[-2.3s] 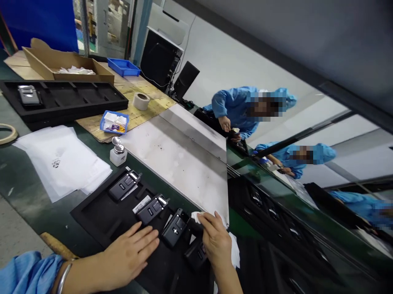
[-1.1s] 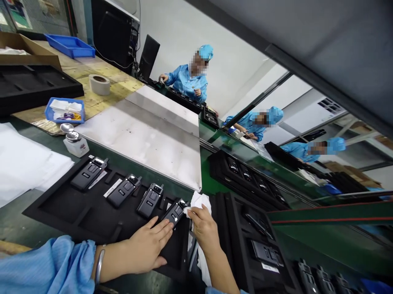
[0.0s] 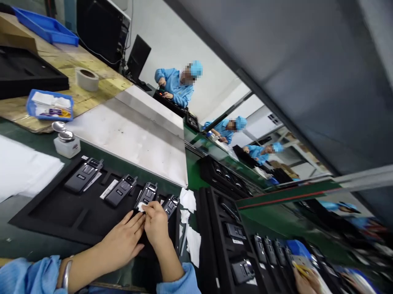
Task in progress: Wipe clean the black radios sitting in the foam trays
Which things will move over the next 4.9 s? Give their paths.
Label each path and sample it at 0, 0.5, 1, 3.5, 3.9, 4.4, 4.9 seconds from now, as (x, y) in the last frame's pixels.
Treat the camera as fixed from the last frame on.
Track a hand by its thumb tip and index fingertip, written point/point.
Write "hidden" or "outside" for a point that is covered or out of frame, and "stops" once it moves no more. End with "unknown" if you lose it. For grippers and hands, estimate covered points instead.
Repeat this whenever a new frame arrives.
black handheld radio: (83, 176) (83, 176) (83, 176) (70, 187) (81, 186) (79, 188) (81, 189)
small white wipe: (142, 207) (129, 192) (108, 188) hidden hidden hidden hidden
left hand: (148, 244)/(150, 224) (121, 231)/(123, 211) (97, 216)/(102, 201) (62, 182)/(73, 186) (76, 179)/(81, 185) (72, 198)/(69, 184) (75, 206)/(69, 181)
right hand: (152, 212)/(144, 204) (137, 199)/(129, 194) (113, 192)/(105, 189) (127, 219)/(127, 208) (108, 205)/(106, 199) (133, 225)/(130, 218) (142, 236)/(139, 228)

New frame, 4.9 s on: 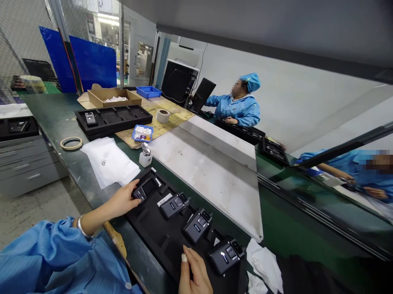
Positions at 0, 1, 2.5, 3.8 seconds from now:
black handheld radio: (174, 205) (169, 205) (161, 205) (161, 205)
black handheld radio: (197, 226) (197, 226) (190, 221) (189, 234)
left hand: (140, 199)/(140, 180) (173, 206)/(171, 204) (191, 216)/(193, 222) (170, 258)/(170, 250)
right hand: (185, 258)/(183, 247) (184, 260)/(182, 247) (194, 268)/(194, 253) (217, 247)/(248, 252)

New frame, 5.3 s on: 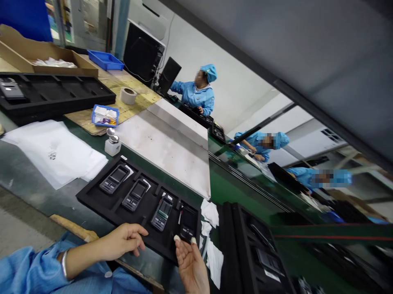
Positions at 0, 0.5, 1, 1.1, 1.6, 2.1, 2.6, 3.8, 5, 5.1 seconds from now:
small white wipe: hidden (217, 250) (212, 219) (216, 218) (184, 229) (191, 211) (186, 230) (224, 233) (165, 215) (170, 195)
left hand: (146, 242)/(147, 238) (133, 242)/(136, 235) (136, 235)/(139, 233) (141, 236)/(146, 234) (184, 264)/(192, 248) (177, 274)/(190, 248) (179, 270)/(190, 247) (179, 262)/(183, 249) (160, 252)/(166, 233) (161, 251)/(166, 233)
right hand: (189, 241)/(183, 241) (219, 255)/(217, 254) (216, 218)/(214, 217) (219, 219)/(217, 218) (193, 230)/(186, 224) (199, 222)/(192, 219) (197, 225)/(189, 220) (225, 232)/(223, 228) (171, 211)/(165, 212) (171, 208)/(166, 209)

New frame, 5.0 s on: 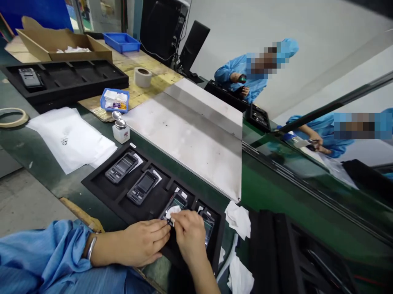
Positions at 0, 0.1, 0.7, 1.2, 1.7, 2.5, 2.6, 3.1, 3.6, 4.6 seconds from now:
small white wipe: (173, 212) (180, 190) (175, 188) (147, 171) (115, 172) (132, 161) (120, 172) (142, 156) (176, 192) (139, 182)
left hand: (164, 255)/(172, 234) (164, 254)/(172, 234) (158, 248)/(168, 233) (134, 219)/(141, 207) (110, 197)/(118, 187) (110, 194)/(117, 182) (110, 194)/(117, 183) (109, 192)/(117, 182) (118, 205)/(128, 193) (129, 213)/(138, 200)
right hand: (181, 209)/(174, 209) (180, 205)/(175, 206) (174, 192)/(172, 192) (145, 181)/(142, 183) (124, 169)/(121, 171) (131, 164)/(129, 166) (126, 167)/(123, 170) (145, 162)/(144, 165) (176, 195)/(177, 195) (142, 185)/(135, 184)

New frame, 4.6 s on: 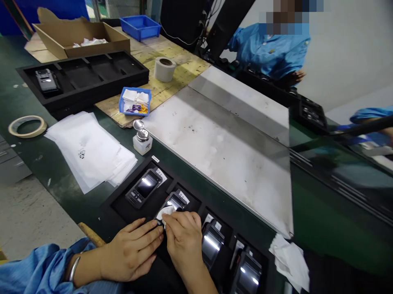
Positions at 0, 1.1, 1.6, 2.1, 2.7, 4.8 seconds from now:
small white wipe: (165, 213) (291, 286) (290, 284) (280, 279) (262, 258) hidden
stack of white printed bags: (89, 151) hidden hidden hidden hidden (101, 162)
right hand: (169, 218)/(160, 215) outside/(297, 289) outside/(297, 292) (289, 289)/(279, 279) (270, 263)/(259, 259) unknown

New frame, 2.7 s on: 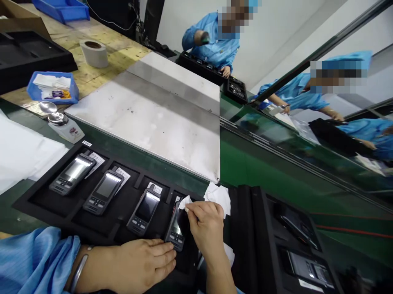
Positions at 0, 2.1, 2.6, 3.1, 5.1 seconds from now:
stack of white printed bags: hidden (14, 166) (10, 167) outside (195, 157)
left hand: (156, 284)/(175, 263) (33, 143)/(36, 139) (27, 130)/(28, 127) (19, 152)/(15, 148) unknown

